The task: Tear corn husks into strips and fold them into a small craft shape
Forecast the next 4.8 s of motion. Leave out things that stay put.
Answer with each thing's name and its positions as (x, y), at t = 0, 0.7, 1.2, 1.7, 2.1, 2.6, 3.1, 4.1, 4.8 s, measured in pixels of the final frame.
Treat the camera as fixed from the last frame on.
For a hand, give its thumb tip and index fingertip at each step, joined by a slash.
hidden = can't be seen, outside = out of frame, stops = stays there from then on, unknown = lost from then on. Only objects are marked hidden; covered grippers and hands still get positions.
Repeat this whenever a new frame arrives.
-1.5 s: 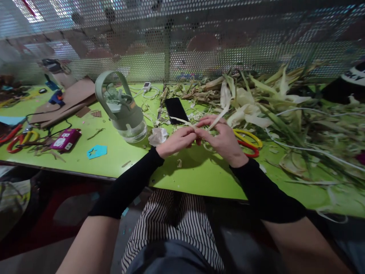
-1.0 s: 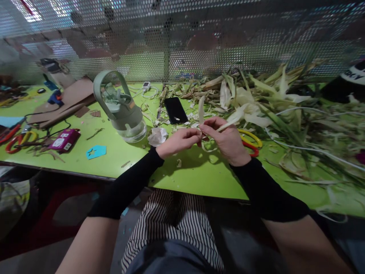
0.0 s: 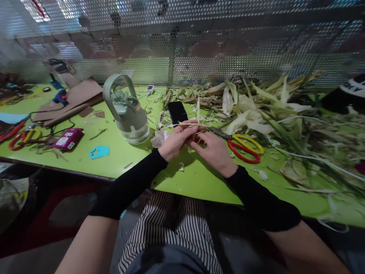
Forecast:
left hand: (199, 127)/(198, 123) (199, 126)/(199, 121) (196, 128)/(196, 124) (203, 132)/(200, 130) (198, 137)/(198, 136) (202, 132)/(200, 134) (195, 125)/(195, 126) (201, 129)/(200, 129) (194, 128)/(194, 126)
right hand: (189, 140)/(195, 145) (193, 140)/(194, 147) (192, 140)/(195, 147) (201, 129)/(205, 132) (197, 135)/(198, 135) (203, 129)/(204, 127) (197, 134)/(199, 134) (195, 138)/(192, 138) (197, 135)/(197, 137)

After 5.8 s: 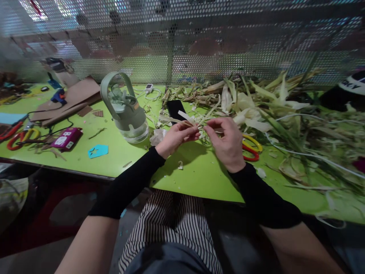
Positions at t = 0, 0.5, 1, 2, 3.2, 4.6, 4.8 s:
woven corn husk strips: (198, 126) (193, 131) (196, 129) (199, 131) (196, 132) (199, 135) (202, 137)
left hand: (201, 127)/(197, 128) (202, 135)/(197, 136) (201, 132)/(201, 139) (200, 134)/(202, 136) (197, 130)/(197, 133) (201, 137)/(200, 136) (203, 137)/(202, 136)
right hand: (204, 126)/(205, 124) (196, 133)/(191, 131) (199, 132)/(194, 128) (199, 129)/(199, 128) (198, 132)/(198, 134) (204, 134)/(199, 137) (205, 136)/(205, 135)

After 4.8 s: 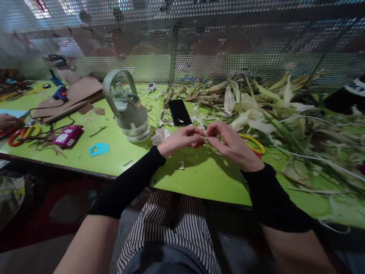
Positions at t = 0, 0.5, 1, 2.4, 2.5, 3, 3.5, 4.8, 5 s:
woven corn husk strips: (204, 137) (203, 133) (203, 128) (203, 131) (203, 131) (202, 128) (202, 129) (211, 146) (214, 149)
left hand: (206, 137)/(205, 137) (207, 135)/(204, 134) (201, 131)/(199, 126) (207, 138)/(202, 141) (202, 134)/(199, 139) (206, 132)/(206, 131) (203, 128)/(201, 136) (212, 144)/(209, 153) (216, 152)/(210, 160)
right hand: (207, 136)/(208, 135) (204, 133)/(205, 133) (198, 132)/(201, 135) (204, 126)/(204, 128) (204, 126)/(204, 128) (206, 125)/(204, 129) (204, 124)/(204, 134) (200, 131)/(203, 134) (199, 132)/(202, 135)

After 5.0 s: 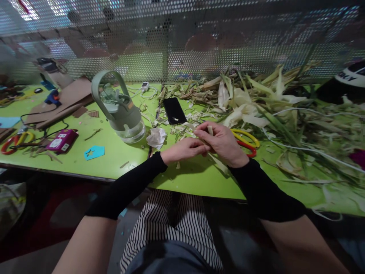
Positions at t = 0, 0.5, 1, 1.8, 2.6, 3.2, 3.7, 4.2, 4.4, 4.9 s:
woven corn husk strips: (209, 146) (198, 127) (198, 129) (194, 122) (193, 122) (198, 127) (199, 128) (199, 127) (199, 126) (200, 130)
left hand: (211, 148)/(205, 157) (199, 128)/(200, 136) (198, 125)/(205, 132) (193, 126)/(194, 132) (194, 125)/(195, 131) (201, 131)/(200, 133) (203, 132)/(201, 138) (200, 130)/(197, 132) (196, 129)/(194, 128) (200, 133)/(202, 130)
right hand: (192, 129)/(197, 133) (197, 125)/(200, 129) (208, 116)/(213, 119) (192, 130)/(196, 135) (191, 134)/(196, 143) (197, 122)/(198, 129) (200, 120)/(198, 128) (200, 120)/(201, 127) (200, 120)/(199, 125) (197, 122)/(201, 125)

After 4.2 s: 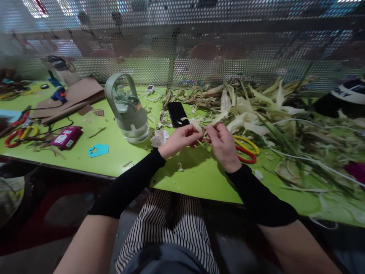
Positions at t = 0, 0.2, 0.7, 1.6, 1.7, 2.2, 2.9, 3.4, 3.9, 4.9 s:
left hand: (204, 134)/(201, 136) (199, 133)/(197, 132) (204, 137)/(205, 134) (203, 130)/(199, 133) (200, 131)/(199, 133) (197, 130)/(197, 132) (201, 134)/(202, 137) (198, 130)/(199, 126) (199, 132)/(197, 132) (203, 134)/(205, 137)
right hand: (205, 124)/(205, 132) (205, 124)/(203, 130) (202, 126)/(204, 130) (197, 134)/(199, 128) (197, 132)/(201, 129) (195, 137)/(198, 130) (199, 134)/(201, 132) (199, 132)/(199, 129) (201, 127)/(203, 133) (204, 126)/(207, 131)

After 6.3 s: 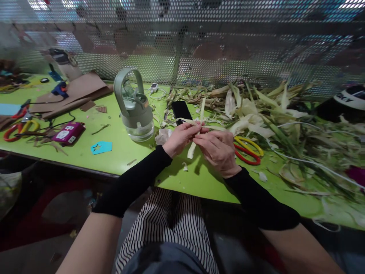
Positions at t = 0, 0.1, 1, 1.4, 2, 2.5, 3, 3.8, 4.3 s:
woven corn husk strips: (200, 127) (199, 128) (201, 127) (207, 133) (204, 130) (205, 128) (206, 131) (204, 130) (203, 132)
left hand: (201, 125)/(203, 125) (202, 126)/(202, 126) (204, 127)/(202, 127) (202, 136)/(200, 137) (207, 131)/(205, 136) (206, 133)/(206, 139) (207, 139)/(207, 144) (206, 139)/(206, 144) (205, 140)/(203, 143)
right hand: (197, 142)/(188, 141) (196, 144)/(188, 143) (206, 129)/(205, 130) (201, 135)/(200, 134) (206, 130)/(205, 131) (204, 134)/(200, 133) (204, 130)/(204, 129) (205, 131)/(205, 129) (204, 131)/(204, 133)

